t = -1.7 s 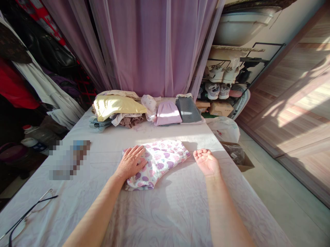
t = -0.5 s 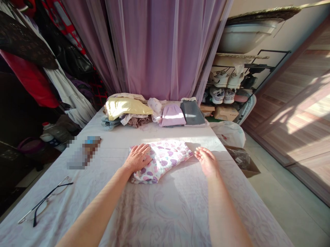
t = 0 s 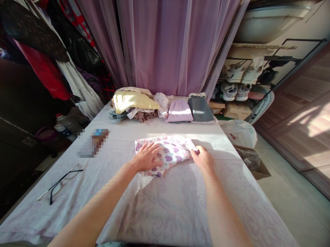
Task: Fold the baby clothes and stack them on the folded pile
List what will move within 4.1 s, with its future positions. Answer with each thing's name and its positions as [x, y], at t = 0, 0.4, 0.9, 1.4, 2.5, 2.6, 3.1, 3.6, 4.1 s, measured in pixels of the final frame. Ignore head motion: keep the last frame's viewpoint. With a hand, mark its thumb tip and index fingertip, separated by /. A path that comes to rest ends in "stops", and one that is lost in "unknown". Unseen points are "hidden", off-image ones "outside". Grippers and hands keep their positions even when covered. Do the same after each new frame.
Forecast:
white baby pants with purple hearts: [164, 154] [164, 154] [162, 152] [160, 152] [165, 150] [167, 150] [167, 147] [166, 151] [165, 146]
left hand: [160, 162]/[162, 148] [151, 152]/[153, 146] [141, 144]/[140, 141] [140, 141]/[140, 140] [165, 133]/[163, 134] [167, 134]/[166, 134] [168, 154]/[168, 143] [160, 146]/[161, 139] [152, 143]/[149, 142]
right hand: [191, 150]/[192, 150] [189, 148]/[190, 142] [151, 176]/[150, 162] [139, 172]/[141, 169] [181, 150]/[180, 150] [183, 152]/[181, 150] [170, 151]/[167, 143] [175, 151]/[172, 147] [157, 166]/[158, 155]

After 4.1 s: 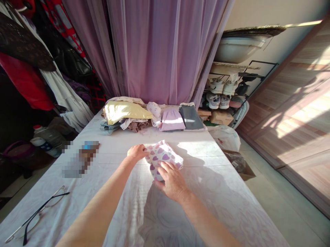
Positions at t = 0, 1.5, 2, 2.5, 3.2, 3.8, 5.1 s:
white baby pants with purple hearts: [163, 157] [163, 159] [164, 161] [174, 111] [173, 115] stops
pale pink long-sleeved baby shirt: [155, 113] [155, 113] [155, 113] [155, 113] [155, 113] [154, 111] [159, 120]
left hand: [148, 154]/[145, 153] [150, 152]/[143, 148] [155, 157]/[153, 149] unknown
right hand: [155, 179]/[155, 167] [174, 152]/[173, 154] [174, 157]/[172, 156] [182, 115]/[182, 114] [165, 125]/[166, 121] [154, 111]/[151, 112] [218, 70]/[210, 79]

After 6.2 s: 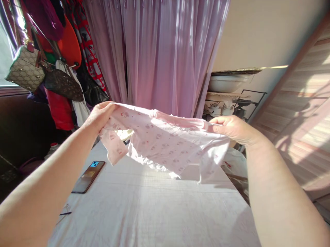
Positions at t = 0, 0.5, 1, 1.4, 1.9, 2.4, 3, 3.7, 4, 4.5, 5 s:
pale pink long-sleeved baby shirt: [165, 144] [159, 168] [155, 174] [154, 177] [152, 171] [156, 174] [152, 173] [152, 177] [153, 179] [153, 180] [156, 178]
right hand: [207, 127]/[206, 127] [183, 137]/[183, 137] [176, 180]/[179, 172] [179, 184]/[181, 175] [151, 167]/[151, 160] [172, 173]/[174, 166] [159, 182]/[160, 172] [176, 212]/[173, 199] [186, 229]/[175, 208] [182, 215]/[179, 217] [194, 189]/[192, 185]

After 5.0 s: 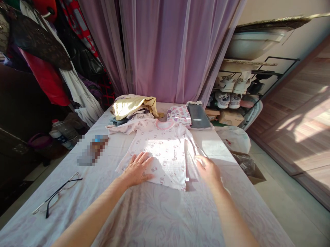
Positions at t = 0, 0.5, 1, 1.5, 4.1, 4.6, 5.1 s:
pale pink long-sleeved baby shirt: [160, 152] [160, 151] [158, 148] [157, 148] [138, 124] [170, 137] [164, 140]
left hand: [152, 175]/[152, 159] [161, 172]/[162, 156] [175, 173]/[175, 158] [184, 147]/[178, 134] unknown
right hand: [196, 162]/[194, 159] [210, 161]/[210, 162] [223, 153]/[221, 153] [195, 125]/[193, 121] [172, 111]/[173, 111] [203, 156]/[205, 153] [186, 151]/[188, 153]

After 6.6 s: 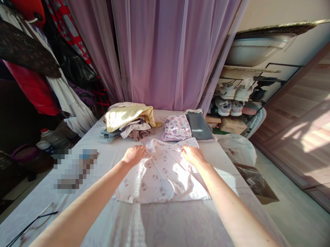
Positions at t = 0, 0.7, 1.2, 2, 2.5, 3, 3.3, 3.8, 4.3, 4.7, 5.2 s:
pale pink long-sleeved baby shirt: [162, 173] [157, 170] [156, 170] [159, 167] [158, 172] [160, 175] [163, 174] [162, 169] [158, 168] stops
left hand: [144, 151]/[144, 152] [131, 142]/[130, 145] unknown
right hand: [184, 151]/[182, 153] [192, 115]/[191, 112] [177, 164]/[182, 168] [198, 180]/[198, 167] [185, 169]/[183, 165] [186, 164]/[185, 165] [208, 179]/[204, 174] [228, 189]/[229, 189] [189, 150]/[189, 149] [178, 150]/[178, 144] [177, 159]/[176, 152]

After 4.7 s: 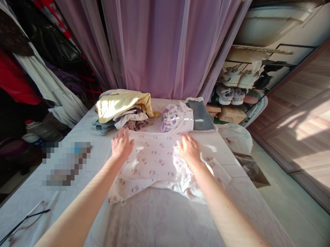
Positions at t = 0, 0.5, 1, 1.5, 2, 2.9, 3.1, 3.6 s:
left hand: [134, 139]/[129, 129] [136, 148]/[134, 139] [127, 196]/[127, 190] [119, 174]/[118, 175] [119, 172]/[120, 164] [120, 168]/[123, 159] [120, 171]/[125, 161] [143, 192]/[148, 175]
right hand: [177, 142]/[177, 136] [175, 151]/[174, 144] [214, 174]/[222, 168] [207, 137]/[204, 134] [203, 165]/[202, 164] [200, 172]/[200, 163] [199, 173]/[198, 164] [174, 196]/[169, 177]

